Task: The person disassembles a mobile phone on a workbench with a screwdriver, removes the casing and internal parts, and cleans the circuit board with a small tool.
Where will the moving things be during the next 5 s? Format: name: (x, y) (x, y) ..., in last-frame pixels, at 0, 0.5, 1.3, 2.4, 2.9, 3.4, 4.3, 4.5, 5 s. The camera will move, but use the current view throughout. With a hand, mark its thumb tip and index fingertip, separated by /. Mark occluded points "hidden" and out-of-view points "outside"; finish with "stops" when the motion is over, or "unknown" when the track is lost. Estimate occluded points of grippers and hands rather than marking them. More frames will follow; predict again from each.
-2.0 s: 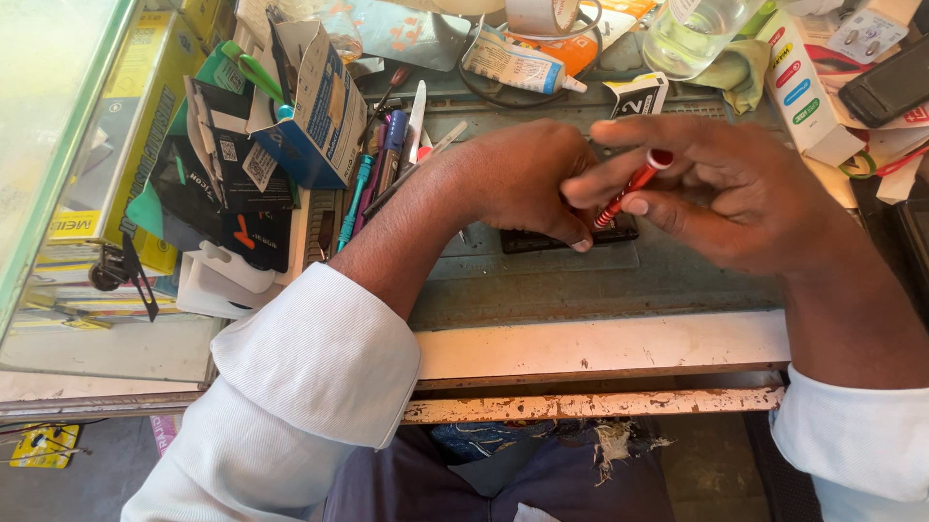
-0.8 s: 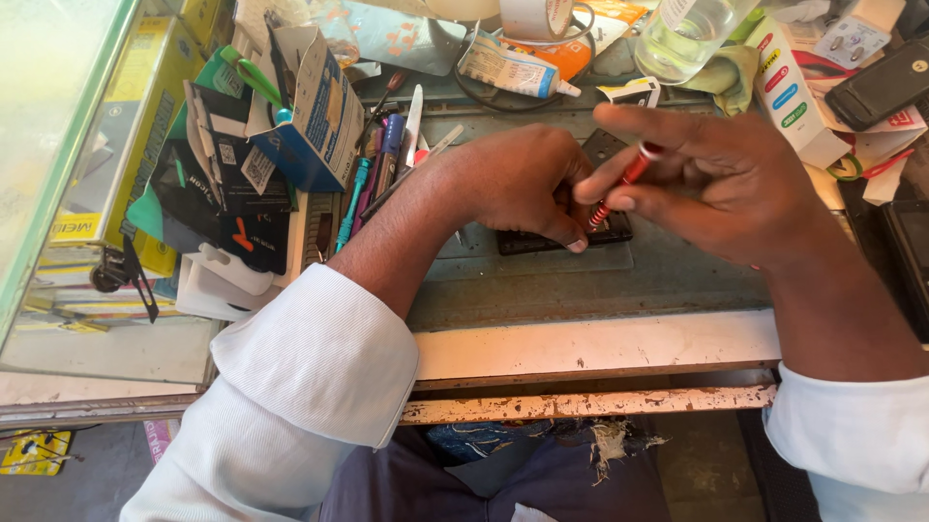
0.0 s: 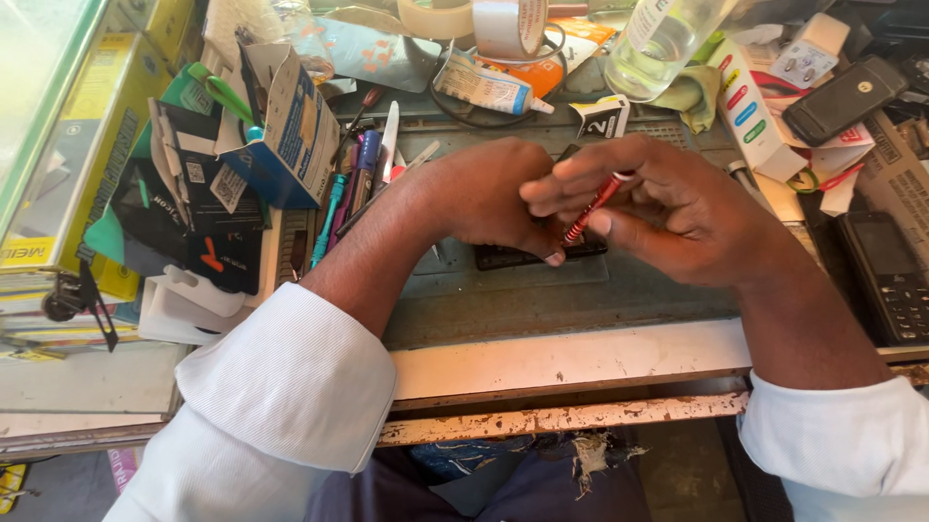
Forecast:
red precision screwdriver: (595, 207) (598, 199) (605, 189) (600, 178) (571, 204) (567, 209) (559, 224) (554, 229) (556, 220)
black phone with exposed circuit board: (540, 252) (541, 252) (552, 250) (564, 235) stops
left hand: (558, 266)/(550, 240) (555, 267)/(544, 231) (570, 264)/(559, 225) (538, 184)/(531, 176) (526, 156)/(513, 147) (489, 143)/(495, 141) (529, 226)/(537, 211) (531, 243)/(532, 215) (508, 260)/(518, 228)
right hand: (600, 221)/(570, 166) (589, 216)/(564, 141) (598, 216)/(582, 127) (586, 202)/(598, 111) (561, 229)/(562, 146) (553, 229)/(562, 168) (559, 240)/(543, 177) (547, 253)/(537, 178) (553, 231)/(533, 171)

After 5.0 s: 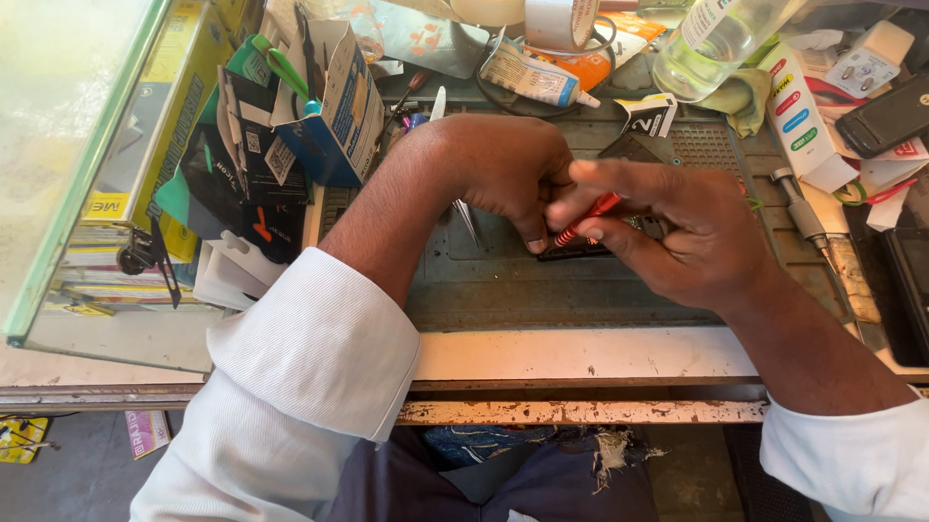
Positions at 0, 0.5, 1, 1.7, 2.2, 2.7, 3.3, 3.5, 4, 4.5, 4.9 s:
red precision screwdriver: (589, 218) (586, 221) (585, 220) (585, 228) (587, 218) (591, 210) (593, 213) (596, 212) (633, 157) (606, 161) (590, 170)
left hand: (533, 255)/(544, 224) (534, 257)/(545, 220) (534, 260)/(548, 228) (531, 260)/(543, 229) (532, 260)/(548, 230) (534, 260)/(548, 231) (532, 258)/(543, 228) (533, 258)/(543, 223) (555, 208)/(551, 206) (505, 216)/(491, 187) (515, 220)/(494, 188)
right hand: (584, 229)/(571, 166) (579, 246)/(575, 171) (585, 238)/(571, 164) (566, 268)/(568, 178) (592, 229)/(576, 166) (575, 219)/(564, 139) (573, 233)/(568, 146) (599, 230)/(577, 145) (623, 170)/(646, 94) (599, 170)/(613, 108) (584, 178)/(587, 115)

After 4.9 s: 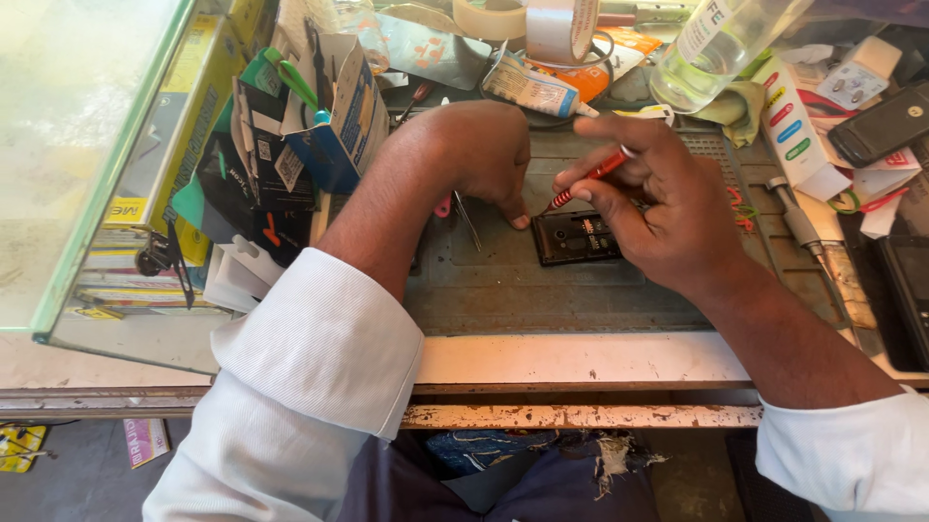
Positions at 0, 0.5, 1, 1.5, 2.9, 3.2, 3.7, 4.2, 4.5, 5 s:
red precision screwdriver: (589, 178) (555, 169) (563, 163) (568, 165) (567, 167) (567, 168) (571, 165) (567, 170) (565, 173) (572, 166)
right hand: (584, 186)/(586, 126) (532, 192)/(525, 127) (559, 182)/(541, 96) (552, 182)/(543, 93) (565, 190)/(545, 91) (565, 185)/(546, 88) (555, 188)/(549, 93) (561, 185)/(537, 103) (564, 189)/(535, 107) (559, 184)/(544, 96)

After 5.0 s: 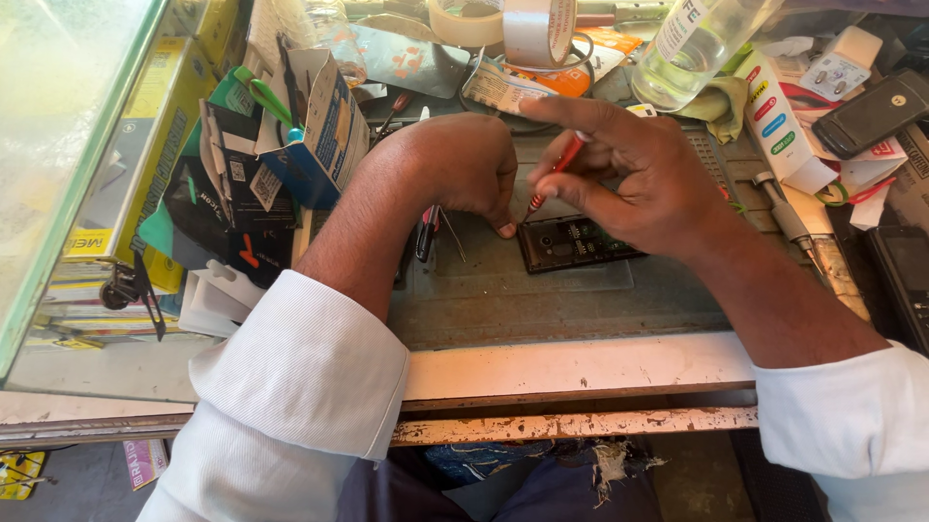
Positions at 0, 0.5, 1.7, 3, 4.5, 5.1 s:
red precision screwdriver: (557, 170) hidden (725, 175) (734, 206) stops
black phone with exposed circuit board: (581, 244) (585, 240) (581, 237) (581, 237) (581, 237) (623, 202)
thin metal pry tool: hidden hidden hidden hidden (604, 103) (686, 62)
left hand: (505, 241)/(490, 210) (523, 243)/(511, 218) (471, 157)/(465, 137) (376, 118)/(375, 101) (614, 85)/(592, 72) (618, 248)/(600, 195)
right hand: (547, 187)/(526, 100) (575, 170)/(555, 71) (711, 185)/(721, 136) (655, 173)/(655, 137) (594, 165)/(598, 56) (699, 73)/(686, 76)

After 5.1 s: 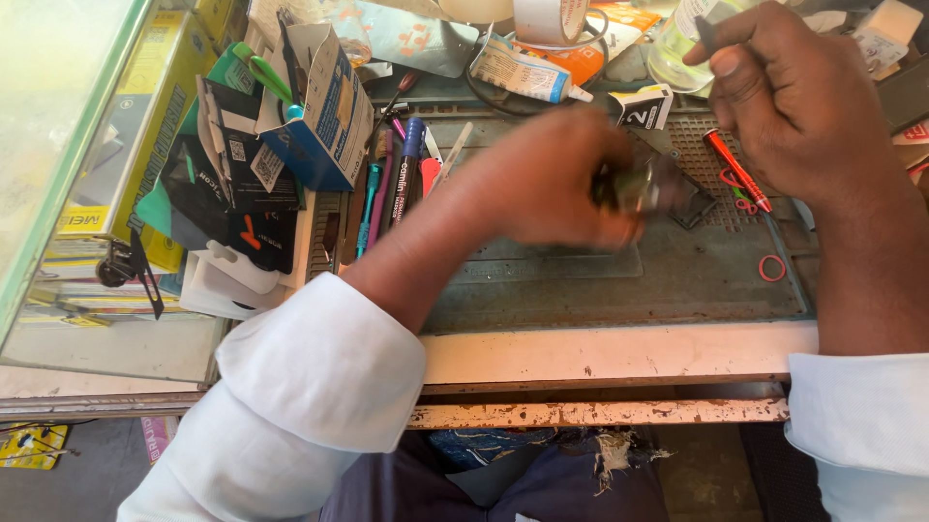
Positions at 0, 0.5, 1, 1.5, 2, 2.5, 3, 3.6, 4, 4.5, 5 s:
black phone with exposed circuit board: (637, 187) (603, 107) (601, 110) (571, 128) (557, 126) (535, 158) (549, 161) (539, 173) (516, 192) (504, 206) (506, 235)
thin metal pry tool: (708, 39) (663, 90) (673, 86) (621, 136) (617, 124) (602, 88) (604, 86) (598, 99) (590, 139) (593, 176) (598, 229)
left hand: (630, 235)/(613, 180) (614, 133)/(609, 112) (596, 130)/(634, 94) (596, 169)/(596, 142) (561, 159)/(603, 115) (585, 90)/(613, 133) (560, 42)/(615, 127) (569, 47)/(601, 137) (572, 70)/(589, 175) (578, 94)/(567, 224) (613, 166)/(560, 276)
right hand: (721, 51)/(708, 54) (684, 80)/(668, 81) (686, 91)/(667, 74) (630, 147)/(633, 131) (626, 143)/(629, 125) (634, 104)/(642, 87) (629, 98)/(628, 86) (614, 121)/(611, 106) (604, 151)/(594, 140) (610, 187)/(596, 181) (614, 238)/(604, 244)

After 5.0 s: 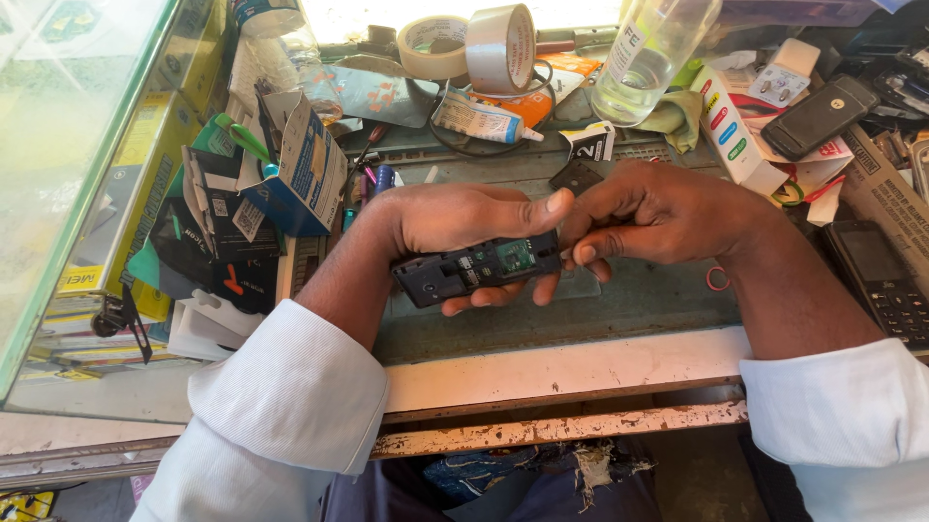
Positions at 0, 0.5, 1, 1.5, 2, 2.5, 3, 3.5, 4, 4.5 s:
black phone with exposed circuit board: (479, 265) (473, 240) (468, 235) (476, 158) (500, 159) (511, 166) (507, 137) (502, 185) (507, 199) (503, 205)
thin metal pry tool: (568, 254) (547, 195) (545, 195) (544, 145) (538, 154) (548, 145) (549, 150) (550, 156) (551, 163) (615, 110)
left hand: (567, 197)/(534, 300) (545, 141)/(530, 232) (535, 142)/(533, 220) (491, 79)/(524, 90) (521, 102)/(516, 92) (542, 116)/(517, 98) (557, 113)/(503, 111) (553, 111)/(509, 111) (554, 123)/(544, 102) (567, 143)/(538, 113)
right hand: (583, 261)/(575, 267) (556, 210)/(568, 223) (549, 209)/(567, 217) (553, 156)/(556, 180) (541, 169)/(545, 192) (549, 158)/(549, 175) (543, 181)/(555, 177) (530, 178)/(536, 196) (531, 188)/(535, 163) (619, 118)/(622, 113)

